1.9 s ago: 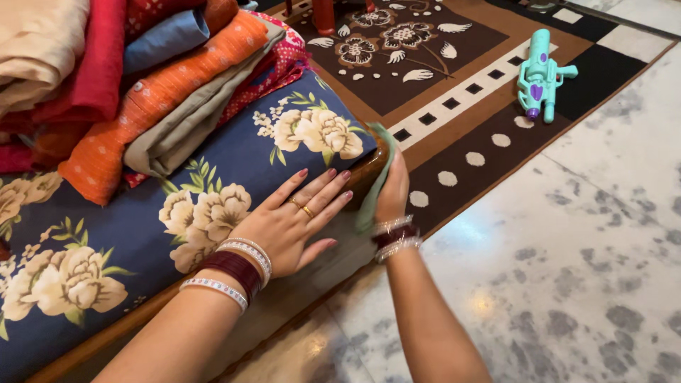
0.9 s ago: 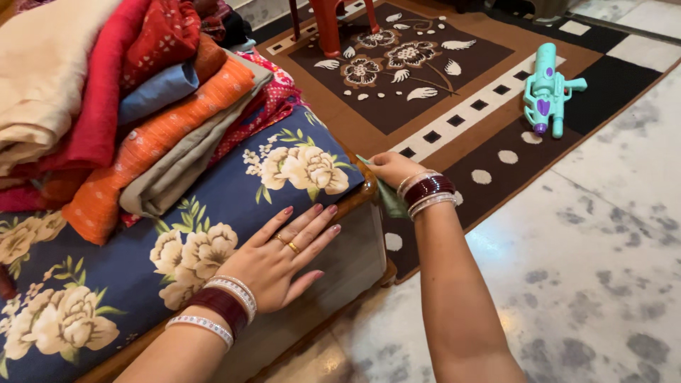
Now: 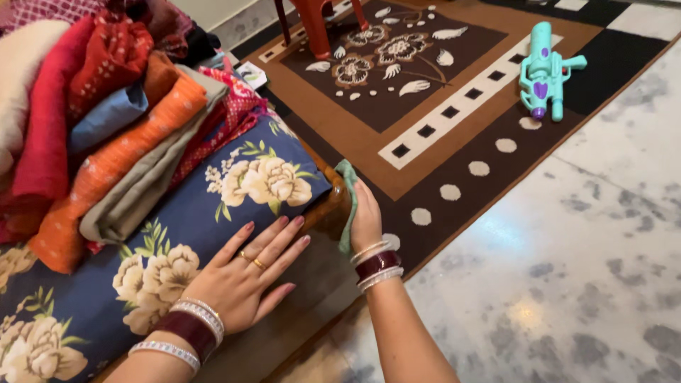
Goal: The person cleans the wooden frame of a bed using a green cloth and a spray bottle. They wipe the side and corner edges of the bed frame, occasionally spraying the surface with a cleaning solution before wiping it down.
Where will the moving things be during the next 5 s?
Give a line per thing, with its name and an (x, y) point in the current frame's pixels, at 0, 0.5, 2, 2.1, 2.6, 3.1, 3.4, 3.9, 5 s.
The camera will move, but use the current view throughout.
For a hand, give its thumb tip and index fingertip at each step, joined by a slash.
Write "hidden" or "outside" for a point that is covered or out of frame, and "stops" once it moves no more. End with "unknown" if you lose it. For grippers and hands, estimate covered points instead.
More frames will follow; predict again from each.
green cloth: (348, 202) (350, 217) (388, 260) (389, 274) (369, 211) (303, 279) (315, 228) (261, 266) outside
left hand: (291, 285)/(303, 234) (292, 281)/(305, 231) (300, 282)/(314, 233) (297, 283)/(312, 232) (303, 285)/(314, 229) (248, 279)/(240, 235) outside/(85, 374) outside/(110, 344) outside
right hand: (361, 189)/(348, 179) (364, 217)/(365, 204) (390, 251)/(390, 254) (395, 264)/(392, 264) (368, 217)/(376, 180) (255, 315)/(242, 296) (296, 249)/(327, 212) (232, 292)/(262, 251) outside

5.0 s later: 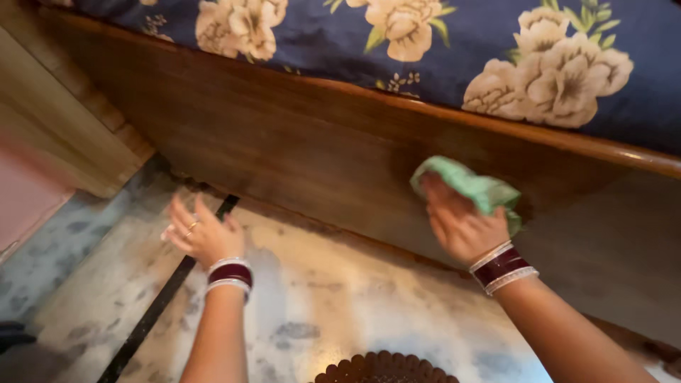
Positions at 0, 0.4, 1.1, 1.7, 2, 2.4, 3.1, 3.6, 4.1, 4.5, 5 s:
green cloth: (470, 187) (502, 270) (547, 257) (599, 290) (536, 282) (519, 286) outside (540, 259) outside (479, 193) (482, 268)
white spray bottle with red label: hidden (239, 248) (449, 293) (480, 298) (500, 303) (488, 310) (442, 263) (438, 262) (405, 271) (369, 258) (371, 251)
left hand: (231, 218)/(202, 196) (231, 227)/(224, 226) (452, 278)/(454, 265) (488, 295)/(487, 278) (496, 292)/(494, 275) (490, 291)/(484, 269) (451, 260)/(444, 246) (441, 256)/(434, 243) (402, 247)/(397, 235) (367, 234)/(361, 225) (372, 248)/(364, 231)
right hand: (438, 216)/(431, 183) (522, 298)/(495, 280) (554, 290)/(528, 268) (608, 302)/(615, 280) (552, 296)/(550, 273) (523, 290)/(526, 279) (669, 214)/outside (550, 278)/(523, 259) (641, 211)/outside (459, 219)/(453, 197) (490, 281)/(454, 266)

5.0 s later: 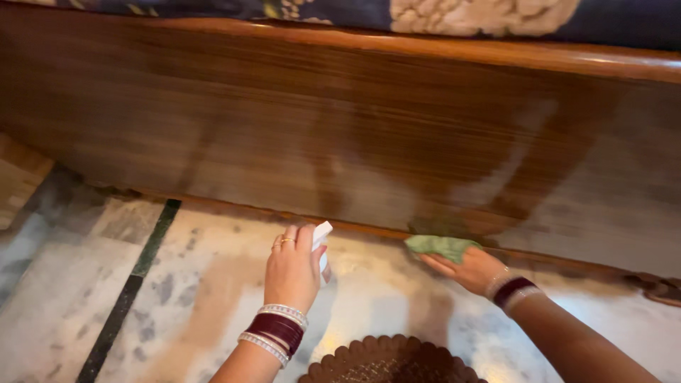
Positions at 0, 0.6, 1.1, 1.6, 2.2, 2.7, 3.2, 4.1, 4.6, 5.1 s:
green cloth: (442, 247) (342, 229) (398, 238) (356, 228) (513, 249) (563, 254) outside (640, 278) (595, 277) (659, 273)
white spray bottle with red label: (321, 251) (281, 255) (247, 241) (243, 244) (369, 272) (464, 275) (566, 294) (572, 303) (579, 306) (579, 307)
left hand: (322, 247)/(311, 229) (279, 254)/(270, 241) (251, 248)/(239, 237) (241, 249)/(234, 236) (365, 266)/(360, 245) (463, 283)/(463, 267) (561, 301)/(564, 280) (572, 289)/(563, 278) (579, 293)/(569, 279) (578, 297)/(570, 283)
right hand: (452, 259)/(414, 250) (354, 253)/(326, 233) (420, 266)/(377, 243) (368, 253)/(335, 233) (517, 276)/(490, 249) (558, 280)/(533, 250) (669, 312)/(663, 269) outside/(664, 249) (632, 279)/(643, 273) (663, 273)/(651, 267)

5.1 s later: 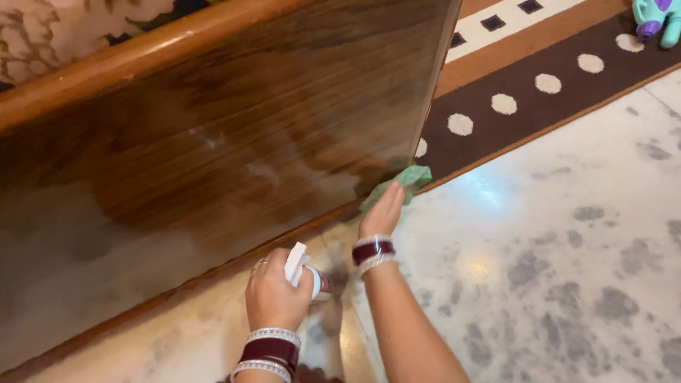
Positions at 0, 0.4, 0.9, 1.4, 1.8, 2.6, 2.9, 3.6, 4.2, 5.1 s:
green cloth: (402, 183) (401, 182) (381, 197) (367, 169) (392, 167) (396, 174) (408, 87) (205, 125) (67, 147) outside
white spray bottle with red label: (310, 278) (309, 279) (311, 280) (302, 277) (311, 282) (310, 283) (299, 285) outside outside outside
left hand: (303, 270)/(295, 260) (300, 270)/(293, 259) (302, 271)/(294, 260) (302, 271)/(292, 261) (303, 273)/(295, 262) (301, 272)/(294, 261) (297, 275)/(288, 265) outside/(5, 363) outside outside
right hand: (398, 185)/(401, 179) (414, 180)/(409, 171) (390, 191)/(402, 181) (342, 192)/(367, 167) (392, 163)/(415, 150) (403, 168)/(421, 153) (369, 110)/(422, 78) (169, 184)/(168, 134) (51, 212)/(26, 148) outside

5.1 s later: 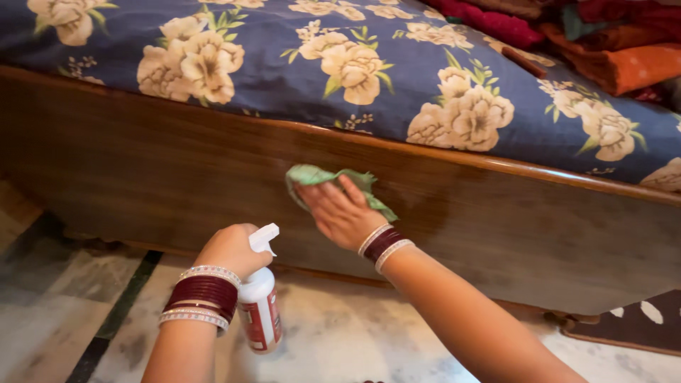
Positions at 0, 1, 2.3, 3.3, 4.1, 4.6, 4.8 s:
green cloth: (338, 185) (318, 135) (369, 268) (314, 268) (159, 123) (119, 179) (191, 240)
white spray bottle with red label: (259, 298) (203, 298) (195, 307) (127, 322) stops
left hand: (265, 256)/(262, 241) (201, 260)/(195, 249) (194, 268)/(183, 261) (159, 253)/(73, 242) (209, 131)/(149, 100) (136, 179)/(104, 179) (189, 226)/(172, 236)
right hand: (319, 219)/(306, 191) (293, 171)/(291, 130) (369, 290)/(340, 278) (328, 261)/(316, 223) (227, 167)/(218, 152) (234, 181)/(205, 140) (239, 180)/(218, 145)

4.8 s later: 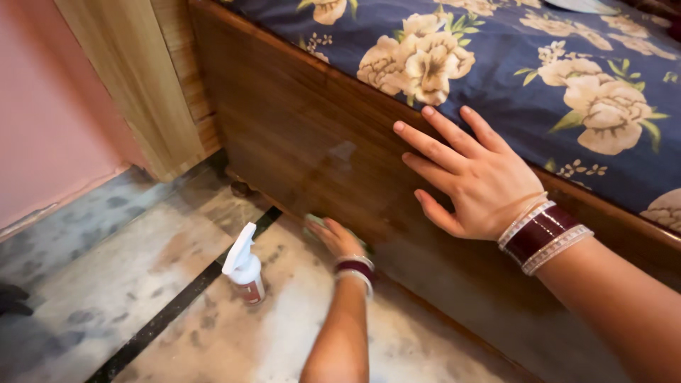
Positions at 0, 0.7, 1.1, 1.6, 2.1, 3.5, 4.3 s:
green cloth: (319, 223) (359, 239) (317, 231) (266, 185) (302, 140) (504, 191) outside
left hand: (325, 211)/(304, 212) (380, 234)/(351, 229) (334, 236)/(315, 233) (281, 182)/(266, 179) (325, 153)/(299, 133) (565, 236)/(567, 183) outside
right hand: (423, 199)/(413, 157) (426, 196)/(409, 154) (424, 197)/(408, 158) (426, 195)/(408, 161) (428, 194)/(412, 154) (621, 374)/(679, 314) outside

